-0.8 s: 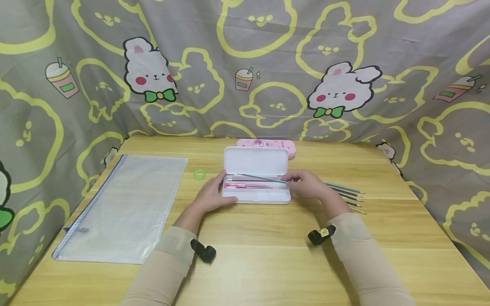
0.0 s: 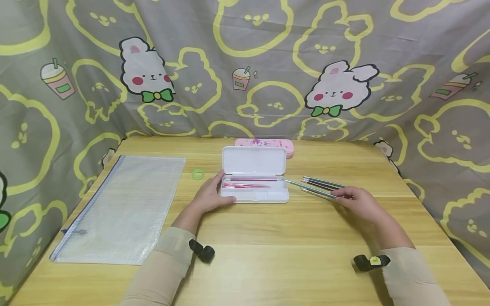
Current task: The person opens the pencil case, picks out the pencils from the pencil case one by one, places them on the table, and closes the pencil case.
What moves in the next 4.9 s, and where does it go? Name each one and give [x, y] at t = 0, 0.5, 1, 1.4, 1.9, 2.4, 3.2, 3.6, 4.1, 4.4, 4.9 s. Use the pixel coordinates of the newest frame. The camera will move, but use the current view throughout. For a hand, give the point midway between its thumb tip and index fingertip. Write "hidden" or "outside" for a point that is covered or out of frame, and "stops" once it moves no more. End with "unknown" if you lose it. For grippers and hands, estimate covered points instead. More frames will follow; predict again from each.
green striped pencil: [314, 190] [326, 199] [329, 203] stops
red striped pencil: [254, 179] [254, 179] [254, 179] [254, 179] [254, 179] [254, 179] [254, 181] [254, 181] [254, 181] [258, 178] [277, 177]
right hand: [335, 197] [348, 209] [350, 213] [349, 211] [325, 194] [287, 182] [272, 183] [270, 184] [271, 184] [276, 181] [297, 184]

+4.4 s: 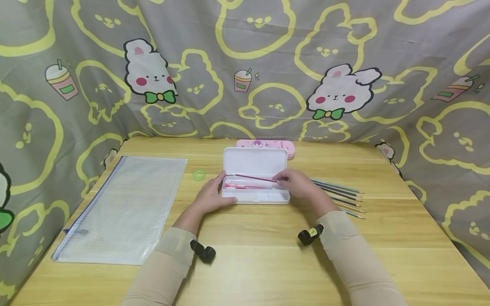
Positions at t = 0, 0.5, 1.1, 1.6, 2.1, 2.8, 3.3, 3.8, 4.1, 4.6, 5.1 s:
red striped pencil: [260, 178] [279, 178] [315, 193] [326, 202] [327, 208] [327, 209] [322, 205] stops
right hand: [277, 182] [298, 184] [335, 202] [347, 213] [349, 219] [348, 218] [331, 200] [302, 178] [293, 166] [288, 152] [288, 152]

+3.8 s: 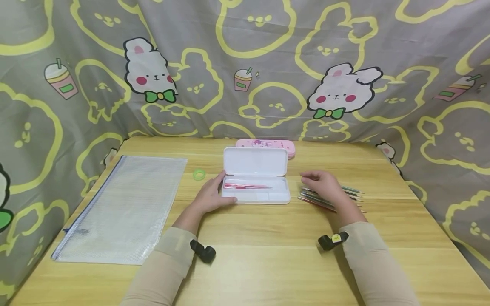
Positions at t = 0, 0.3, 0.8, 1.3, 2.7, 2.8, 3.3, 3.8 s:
white hinged pencil case: [256, 177] [256, 177] [256, 177] [256, 177] [256, 185] [256, 186] [255, 187] hidden
right hand: [303, 177] [293, 166] [288, 151] [288, 151] [292, 172] [292, 176] [290, 190] unknown

